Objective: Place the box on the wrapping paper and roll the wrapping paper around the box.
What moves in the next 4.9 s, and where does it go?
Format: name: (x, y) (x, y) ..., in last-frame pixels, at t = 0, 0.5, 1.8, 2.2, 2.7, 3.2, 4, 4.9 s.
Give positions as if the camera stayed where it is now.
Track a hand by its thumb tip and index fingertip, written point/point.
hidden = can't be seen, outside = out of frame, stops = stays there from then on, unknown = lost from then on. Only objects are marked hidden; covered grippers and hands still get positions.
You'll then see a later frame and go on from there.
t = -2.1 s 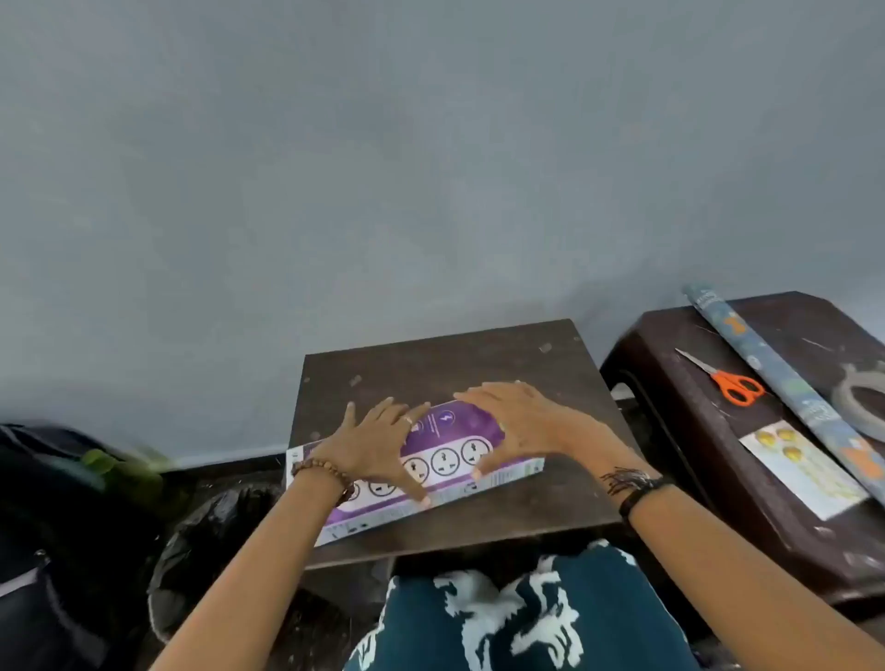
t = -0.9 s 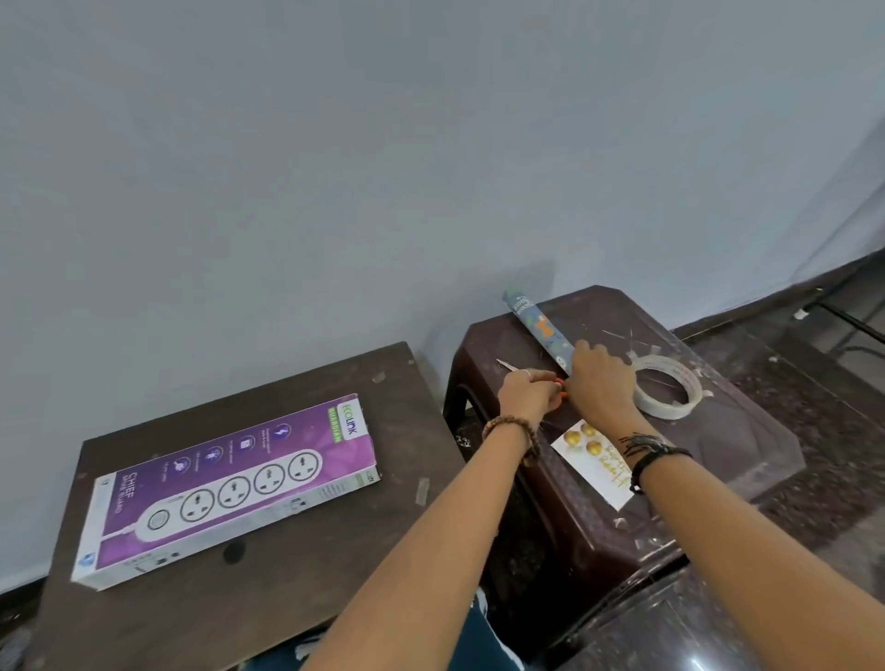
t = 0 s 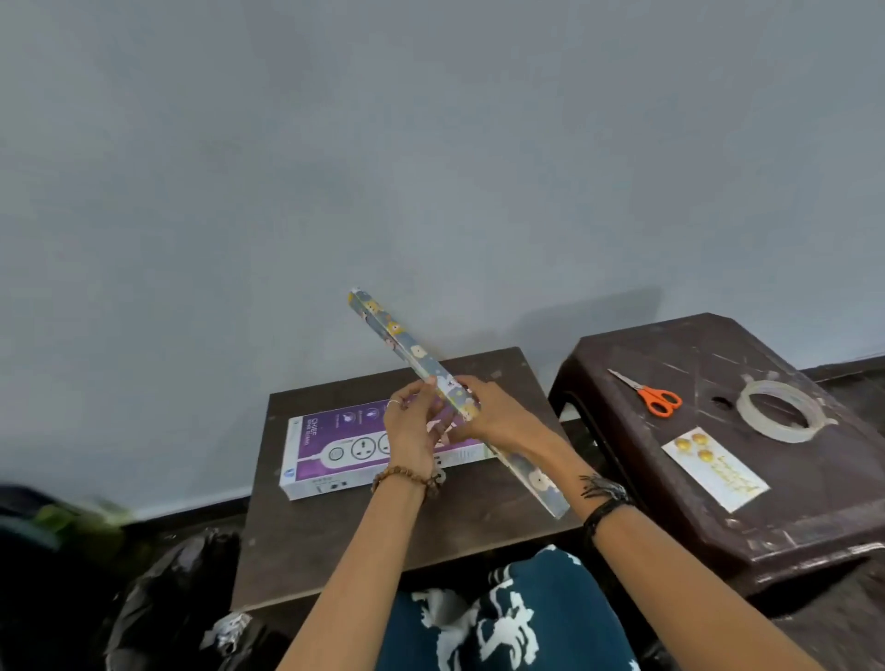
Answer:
purple and white power strip box: (383, 447) (383, 447) (386, 440) (372, 425) (351, 365) (428, 352) (452, 448) (420, 444)
blue patterned wrapping paper: (452, 394) (413, 401) (447, 422) (444, 417) (445, 464) (445, 503) stops
left hand: (433, 382)/(432, 382) (437, 392)/(417, 387) (397, 444)/(404, 392) (378, 458)/(377, 379) (361, 404)/(348, 319) (435, 396)/(379, 308) (381, 502)/(358, 464) (300, 462)/(315, 463)
right hand: (444, 436)/(438, 393) (440, 390)/(439, 419) (465, 417)/(423, 393) (455, 445)/(434, 426) (417, 423)/(413, 401) (503, 347)/(507, 348) (558, 391)/(536, 409) (488, 478)/(530, 430)

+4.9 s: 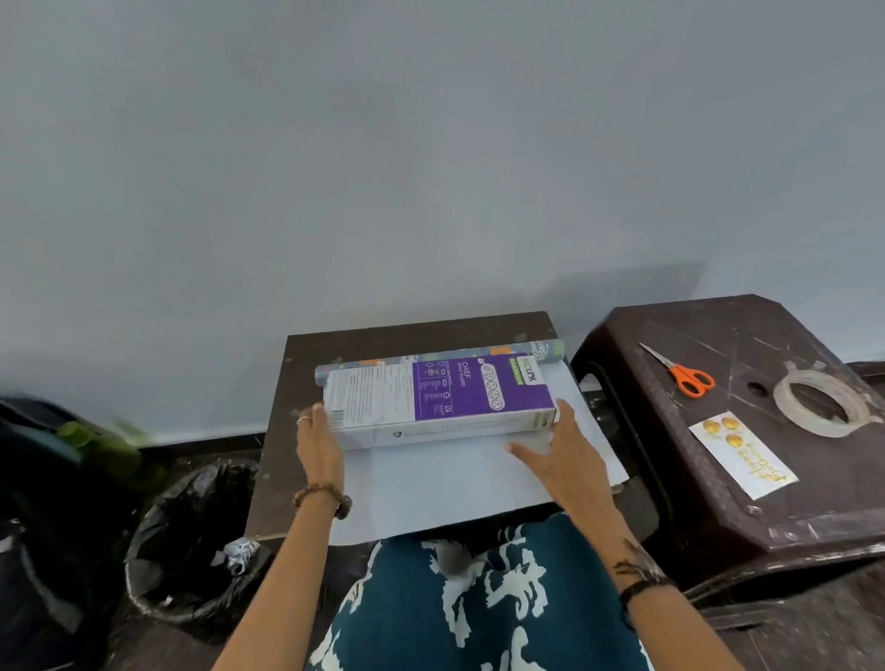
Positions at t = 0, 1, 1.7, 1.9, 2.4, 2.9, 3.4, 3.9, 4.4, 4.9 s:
purple and white power strip box: (440, 400) (449, 407) (437, 366) (438, 367) (441, 396) (435, 385) stops
blue patterned wrapping paper: (456, 463) (449, 480) (442, 442) (444, 442) (441, 468) (445, 473) (454, 463) stops
left hand: (318, 405)/(333, 407) (380, 451)/(330, 426) (468, 471)/(465, 422) (478, 477)/(466, 412) (463, 528)/(466, 450) (456, 418)/(446, 395) (448, 404)/(441, 360) stops
right hand: (507, 440)/(554, 397) (496, 470)/(531, 417) (457, 386)/(450, 349) (462, 391)/(453, 352) (470, 430)/(458, 384) (450, 395)/(458, 372) (430, 340)/(442, 329) (432, 332)/(432, 337) (433, 331)/(432, 320) (421, 352)/(424, 314)

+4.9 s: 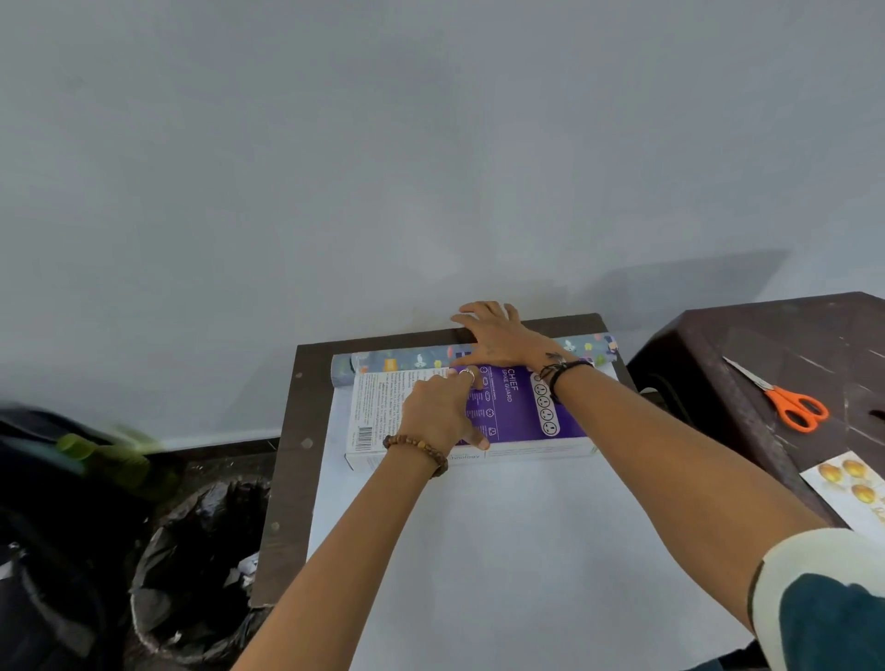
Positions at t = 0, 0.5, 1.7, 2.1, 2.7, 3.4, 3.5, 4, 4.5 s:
purple and white power strip box: (470, 412) (472, 413) (472, 410) (473, 409) (484, 430) hidden hidden hidden hidden
blue patterned wrapping paper: (491, 498) (492, 499) (491, 486) (491, 486) (492, 518) (489, 530) (489, 520) (488, 505) (483, 512)
left hand: (489, 439)/(476, 381) (490, 439)/(475, 379) (489, 439)/(474, 380) (489, 437)/(475, 378) (479, 439)/(473, 408) (466, 472)/(468, 381) (459, 470)/(465, 381) (519, 496)/(437, 433) (518, 544)/(455, 464)
right hand: (452, 365)/(453, 318) (447, 358)/(448, 345) (474, 315)/(478, 309) (484, 306)/(476, 295) (490, 438)/(480, 401) (504, 463)/(500, 417) (508, 461)/(500, 407) (503, 434)/(492, 381) (472, 438)/(468, 385)

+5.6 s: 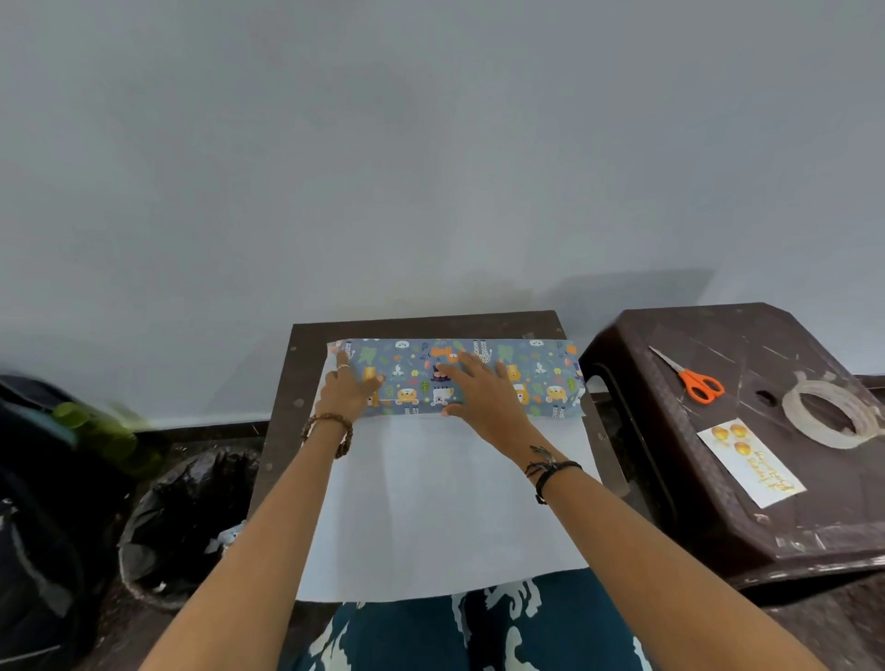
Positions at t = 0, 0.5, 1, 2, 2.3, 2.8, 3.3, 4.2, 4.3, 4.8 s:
left hand: (383, 377)/(345, 361) (381, 375)/(341, 350) (382, 373)/(342, 351) (345, 369)/(333, 392) (344, 371)/(335, 396) (340, 374)/(318, 389) (428, 418)/(430, 379) (431, 431)/(411, 385) (437, 438)/(412, 413) (435, 434)/(419, 419)
right hand: (443, 403)/(440, 362) (506, 372)/(530, 355) (502, 374)/(549, 362) (538, 388)/(574, 384) (535, 383)/(574, 379) (533, 377)/(564, 370) (531, 379)/(565, 369) (449, 415)/(438, 371) (448, 420)/(439, 375) (442, 385)/(433, 360)

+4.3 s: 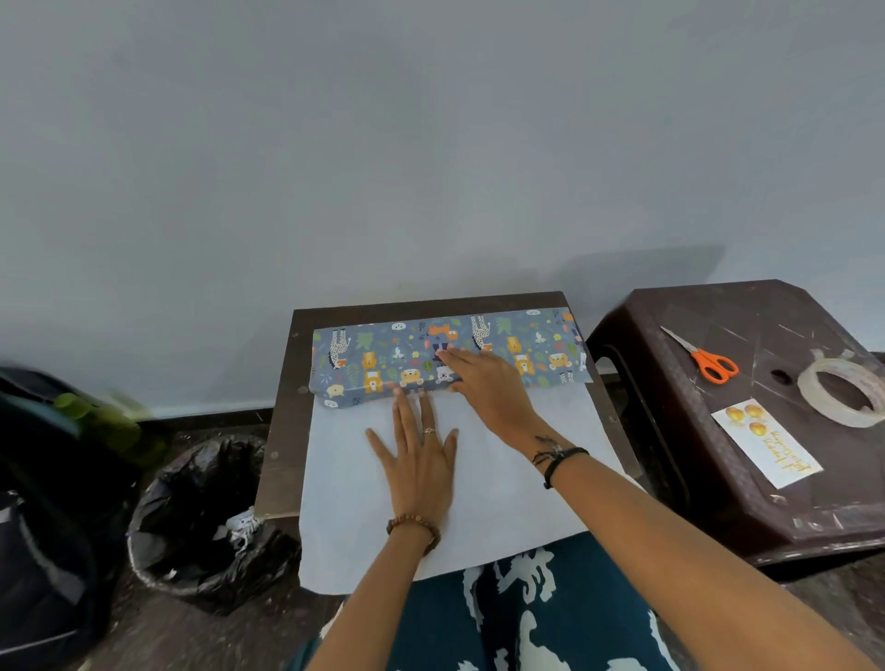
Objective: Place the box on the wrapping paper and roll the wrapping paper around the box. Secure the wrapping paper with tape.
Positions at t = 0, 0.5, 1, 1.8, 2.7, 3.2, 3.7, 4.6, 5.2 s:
roll of clear tape: (843, 392) (843, 392) (843, 392) (843, 392) (843, 392) (843, 392) (843, 392) (847, 396) (609, 330)
left hand: (445, 425)/(418, 400) (442, 421)/(426, 406) (442, 394)/(433, 337) (416, 385)/(429, 342) (446, 383)/(440, 342) (438, 386)/(443, 340) (483, 365)/(474, 332) (796, 401)/(789, 398) (502, 375)/(491, 308)
right hand: (455, 406)/(445, 361) (449, 371)/(438, 346) (445, 392)/(445, 339) (459, 378)/(446, 347) (480, 393)/(472, 350) (540, 377)/(557, 321) (680, 362)/(663, 356) (862, 418)/(850, 413) (624, 397)/(620, 388)

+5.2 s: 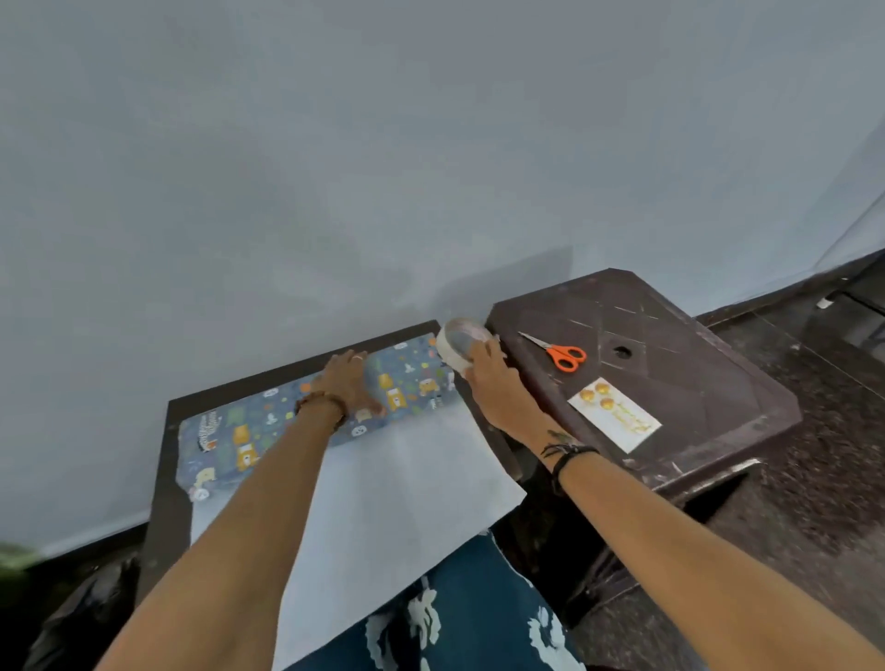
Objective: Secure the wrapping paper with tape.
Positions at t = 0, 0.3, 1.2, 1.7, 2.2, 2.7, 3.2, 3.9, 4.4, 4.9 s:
blue patterned wrapping paper: (346, 477) (341, 475) (253, 521) (255, 521) (255, 521) (281, 529) (291, 525) (285, 526) (297, 527) (295, 527)
roll of clear tape: (466, 346) (440, 353) (427, 366) (417, 362) stops
orange-handled scissors: (555, 351) (555, 351) (555, 351) (548, 349) (449, 406) (450, 436) stops
left hand: (382, 412)/(362, 350) (364, 424)/(347, 354) (407, 375)/(420, 372) (521, 368)/(535, 359) (397, 402)/(412, 382) (289, 490)/(305, 491) (299, 518)/(311, 486) (236, 458)/(231, 458) (270, 477)/(260, 418) (252, 442)/(265, 447)
right hand: (489, 403)/(486, 396) (444, 410)/(445, 388) (439, 377)/(433, 372) (553, 354)/(565, 342) (436, 407)/(458, 393) (336, 424)/(330, 418) (275, 458)/(244, 433) (277, 463)/(248, 438) (292, 455)/(278, 432) (373, 399)/(365, 390)

